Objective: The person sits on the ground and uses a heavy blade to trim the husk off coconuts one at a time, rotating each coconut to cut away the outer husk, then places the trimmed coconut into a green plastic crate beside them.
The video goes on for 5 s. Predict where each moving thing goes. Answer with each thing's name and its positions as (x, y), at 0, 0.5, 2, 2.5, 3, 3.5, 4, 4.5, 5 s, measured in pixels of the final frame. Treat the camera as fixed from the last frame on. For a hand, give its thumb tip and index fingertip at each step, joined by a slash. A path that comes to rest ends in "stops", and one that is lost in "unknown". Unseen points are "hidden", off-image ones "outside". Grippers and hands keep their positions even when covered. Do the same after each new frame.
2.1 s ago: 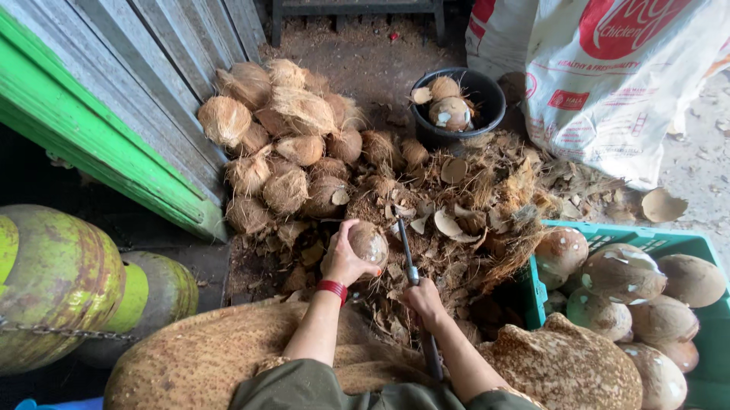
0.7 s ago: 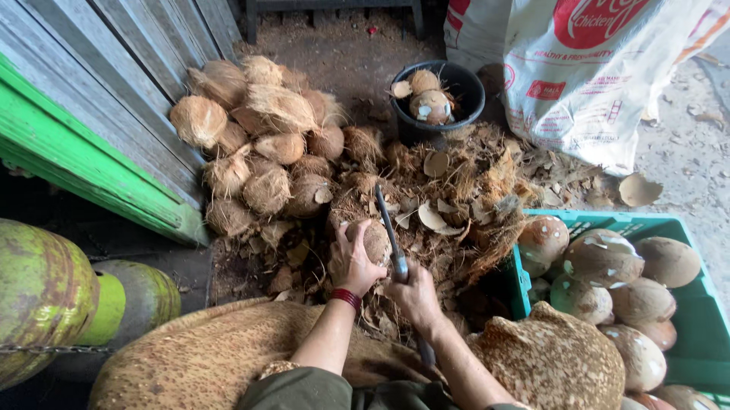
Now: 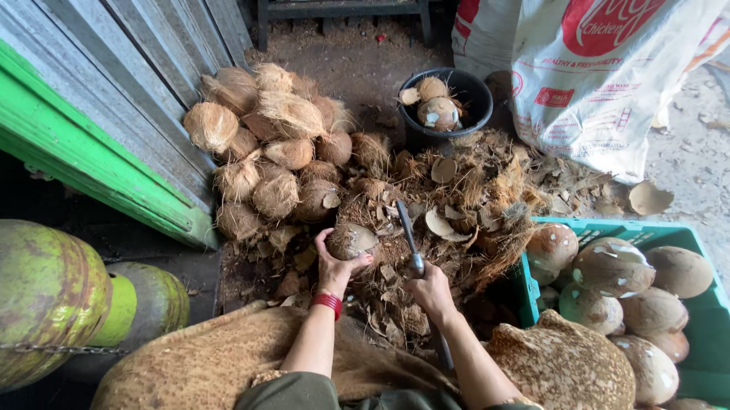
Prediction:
round brown coconut: (351, 243) (365, 254) (366, 246) (363, 245) (356, 246) (356, 258) (371, 247) (364, 249) (372, 243)
heavy machete with dark handle: (416, 263) (410, 270) (402, 264) (404, 266) (405, 280) (411, 271) (383, 271) (400, 264) (378, 272)
left hand: (369, 256)/(331, 228) (375, 287)/(362, 234) (386, 267)/(351, 232) (384, 267)/(345, 230) (377, 266)/(338, 231) (371, 267)/(336, 237) (380, 267)/(355, 236) (374, 272)/(351, 226) (372, 259)/(355, 209)
right hand: (410, 284)/(413, 282) (399, 287)/(403, 288) (395, 286)/(400, 282) (394, 290)/(396, 288) (397, 303)/(402, 301) (402, 289)/(406, 290) (392, 299)/(390, 284) (395, 291)/(402, 286) (384, 290)/(384, 284)

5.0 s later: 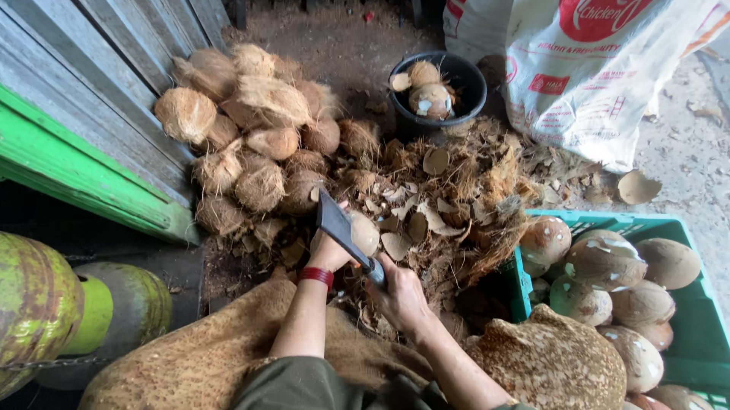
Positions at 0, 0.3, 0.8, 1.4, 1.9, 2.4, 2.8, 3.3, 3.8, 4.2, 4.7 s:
round brown coconut: (363, 235) (349, 233) (353, 233) (350, 237) (354, 237) (345, 241) (356, 239) (356, 241) (360, 240) stops
heavy machete with dark handle: (370, 265) (407, 255) (407, 253) (387, 269) (396, 263) (386, 270) (403, 258) (405, 255) (395, 261) (402, 271) (394, 266)
left hand: (363, 251)/(344, 199) (359, 261)/(338, 204) (353, 261)/(346, 209) (368, 267)/(337, 213) (372, 260)/(343, 213) (363, 266)/(328, 220) (371, 262)/(345, 215) (373, 262)/(343, 217) (376, 265)/(348, 217) (371, 268)/(358, 218) (374, 263)/(353, 215)
right hand: (376, 284)/(376, 277) (396, 273)/(398, 275) (396, 276)/(394, 274) (374, 291)/(382, 290) (386, 287)/(387, 288) (372, 296)/(375, 296) (386, 279)/(394, 281) (390, 282)/(399, 280) (385, 283)/(391, 283) (389, 299)/(389, 291) (387, 292)/(392, 287)

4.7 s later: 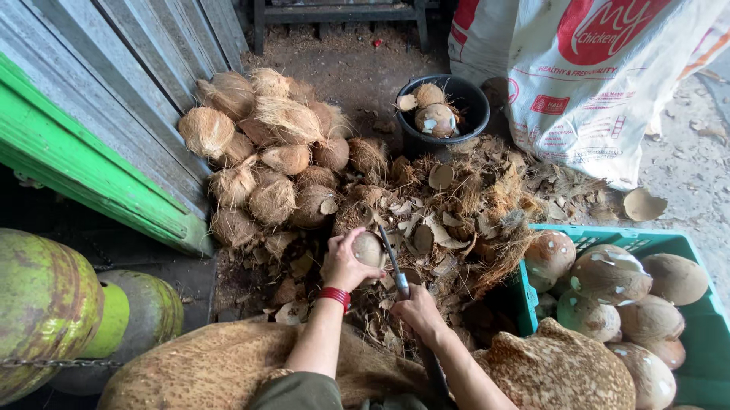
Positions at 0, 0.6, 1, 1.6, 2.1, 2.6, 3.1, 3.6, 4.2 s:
heavy machete with dark handle: (400, 280) (410, 278) (392, 278) (400, 279) (388, 274) (413, 274) (406, 260) (388, 277) (389, 280)
left hand: (381, 278)/(361, 230) (367, 277)/(347, 237) (375, 277)/(352, 234) (362, 279)/(356, 230) (369, 279)/(354, 226) (376, 263)/(342, 229) (382, 273)/(347, 227) (375, 268)/(337, 229) (382, 274)/(350, 230)
right hand: (393, 307)/(398, 301) (401, 300)/(406, 302) (383, 302)/(390, 300) (390, 303)/(394, 299) (385, 290)/(390, 287) (402, 295)/(405, 297) (391, 287)/(399, 286) (385, 303)/(389, 296) (391, 300)/(389, 296)

